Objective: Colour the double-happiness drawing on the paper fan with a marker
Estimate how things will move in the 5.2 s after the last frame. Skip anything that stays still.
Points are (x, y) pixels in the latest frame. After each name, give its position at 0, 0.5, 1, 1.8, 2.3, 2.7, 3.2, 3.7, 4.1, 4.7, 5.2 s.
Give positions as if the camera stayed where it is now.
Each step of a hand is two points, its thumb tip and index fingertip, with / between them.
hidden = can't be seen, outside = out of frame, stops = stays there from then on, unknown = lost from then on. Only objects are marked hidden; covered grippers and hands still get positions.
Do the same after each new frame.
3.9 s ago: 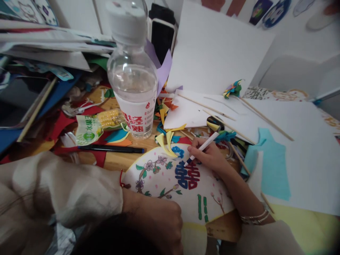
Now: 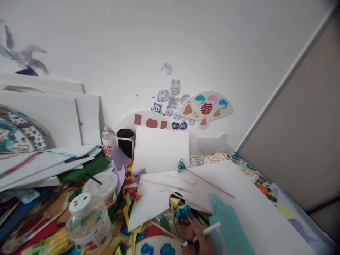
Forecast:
white marker with blue tip: (202, 234) (201, 231) (197, 232) (172, 231) (172, 242) (177, 233) (174, 235) (173, 237) stops
right hand: (187, 233)/(189, 236) (191, 222)/(189, 237) (184, 225)/(180, 219) (157, 241)/(161, 250) outside/(165, 254) (158, 242)/(159, 243) (156, 244)/(158, 244) (156, 244)/(159, 246) (156, 245)/(160, 251) (155, 245)/(161, 251) (155, 244)/(163, 252)

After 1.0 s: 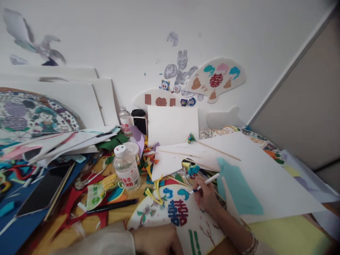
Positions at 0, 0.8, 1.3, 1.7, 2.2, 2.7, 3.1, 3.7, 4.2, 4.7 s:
white marker with blue tip: (205, 183) (185, 180) (185, 185) (189, 181) (187, 184) stops
right hand: (194, 178)/(191, 175) (174, 186)/(177, 192) (172, 193)/(180, 193) (174, 187)/(175, 189) (173, 189)/(174, 190) (173, 189)/(175, 191) (173, 189)/(176, 193) stops

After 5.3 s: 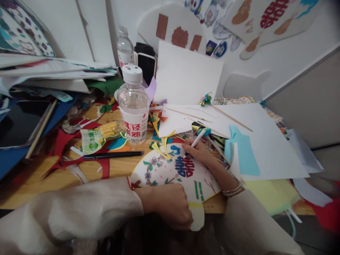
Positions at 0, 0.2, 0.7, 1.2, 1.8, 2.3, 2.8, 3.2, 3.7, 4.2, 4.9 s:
white marker with blue tip: (195, 142) (195, 142) (195, 143) (194, 143) (195, 142) (195, 142) (195, 142) (198, 139) (213, 161) (212, 166) (205, 167)
left hand: (187, 222)/(178, 219) (187, 223)/(179, 219) (187, 223)/(179, 219) (187, 223)/(179, 219) (186, 223)/(179, 219) (187, 223)/(178, 219) (188, 223)/(180, 219) (186, 223)/(179, 219) (186, 224)/(180, 222) (182, 229)/(177, 222) (191, 234)/(188, 223)
right hand: (182, 144)/(189, 150) (181, 145)/(188, 151) (181, 145)/(190, 151) (181, 146)/(189, 151) (181, 146)/(189, 151) (181, 145)/(189, 150) (181, 145)/(190, 149) (186, 139)/(190, 145) (200, 160)/(206, 159) (198, 162)/(203, 163) (192, 165)/(199, 166)

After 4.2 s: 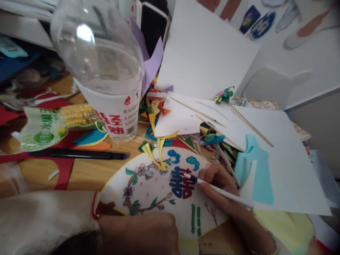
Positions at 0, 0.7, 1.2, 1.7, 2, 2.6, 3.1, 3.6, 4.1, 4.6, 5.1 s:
white marker with blue tip: (222, 193) (211, 191) (210, 190) (210, 190) (209, 188) (211, 189) (226, 176) (188, 183) hidden outside hidden
small green paper piece: (144, 147) (144, 147) (144, 147) (144, 147) (144, 147) (144, 147) (144, 147) (162, 125) (224, 52) (194, 73) (210, 73)
yellow paper scrap with curved strips: (156, 154) (156, 154) (156, 154) (156, 154) (156, 154) (156, 154) (156, 154) (151, 150) hidden (305, 36) hidden
left hand: outside outside/(173, 254) outside/(187, 252) outside/(189, 250) outside/(187, 250) outside (162, 237)/(159, 240) (190, 240)/(182, 224) unknown
right hand: (202, 182)/(209, 184) (193, 182)/(202, 188) (192, 182)/(202, 188) (192, 182)/(201, 187) (192, 181)/(200, 187) (195, 179)/(203, 185) (208, 161)/(204, 167) (174, 163)/(177, 177) unknown

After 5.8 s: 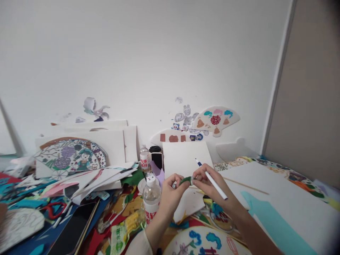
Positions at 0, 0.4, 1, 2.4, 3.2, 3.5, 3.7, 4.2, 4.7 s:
white marker with blue tip: (212, 180) (213, 181) (213, 195) (220, 187) (217, 191) (222, 185) (222, 183) (216, 192) (211, 197)
small green paper piece: (186, 181) (185, 181) (185, 180) (188, 186) (190, 186) (190, 187) (190, 187) (187, 184) (190, 186)
left hand: (188, 182)/(178, 188) (192, 181)/(193, 183) (190, 181)/(191, 185) (193, 186)/(190, 193) (195, 187)/(194, 192) (196, 187)/(195, 194) (196, 187)/(195, 194) (193, 184)/(191, 192) (194, 186)/(194, 194)
right hand: (194, 180)/(203, 180) (195, 179)/(204, 180) (197, 184)/(205, 193) (197, 183)/(210, 186) (202, 187)/(209, 186) (202, 185)/(213, 184) (201, 184)/(213, 184) (199, 184)/(209, 188) (201, 188)/(205, 193)

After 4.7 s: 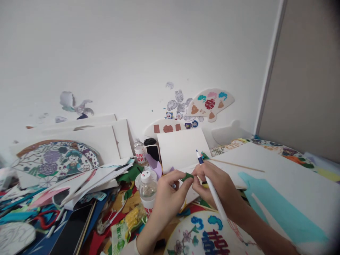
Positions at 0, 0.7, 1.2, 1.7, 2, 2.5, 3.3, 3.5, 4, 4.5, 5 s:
white marker with blue tip: (211, 186) (223, 180) (224, 173) (218, 186) (217, 188) (231, 178) (219, 175) (217, 173) (226, 155) (199, 161) (195, 163)
small green paper piece: (188, 176) (189, 176) (188, 177) (186, 174) (190, 174) (192, 177) (184, 169) (185, 169) (183, 169) (185, 171) (182, 171)
left hand: (193, 178)/(192, 185) (193, 178)/(193, 183) (193, 179)/(192, 182) (191, 176)/(193, 182) (193, 177)/(196, 181) (195, 179)/(195, 185) (186, 172)/(186, 180) (186, 172)/(186, 181) (184, 171)/(184, 176) (187, 174)/(189, 172) (185, 173)/(189, 168)
right hand: (200, 178)/(205, 184) (201, 175)/(213, 177) (198, 172)/(213, 173) (196, 175)/(209, 182) (200, 175)/(208, 183) (206, 167)/(219, 170) (195, 177)/(209, 173) (195, 175)/(209, 172) (212, 155)/(215, 151) (204, 160)/(194, 151) (198, 161)/(195, 158)

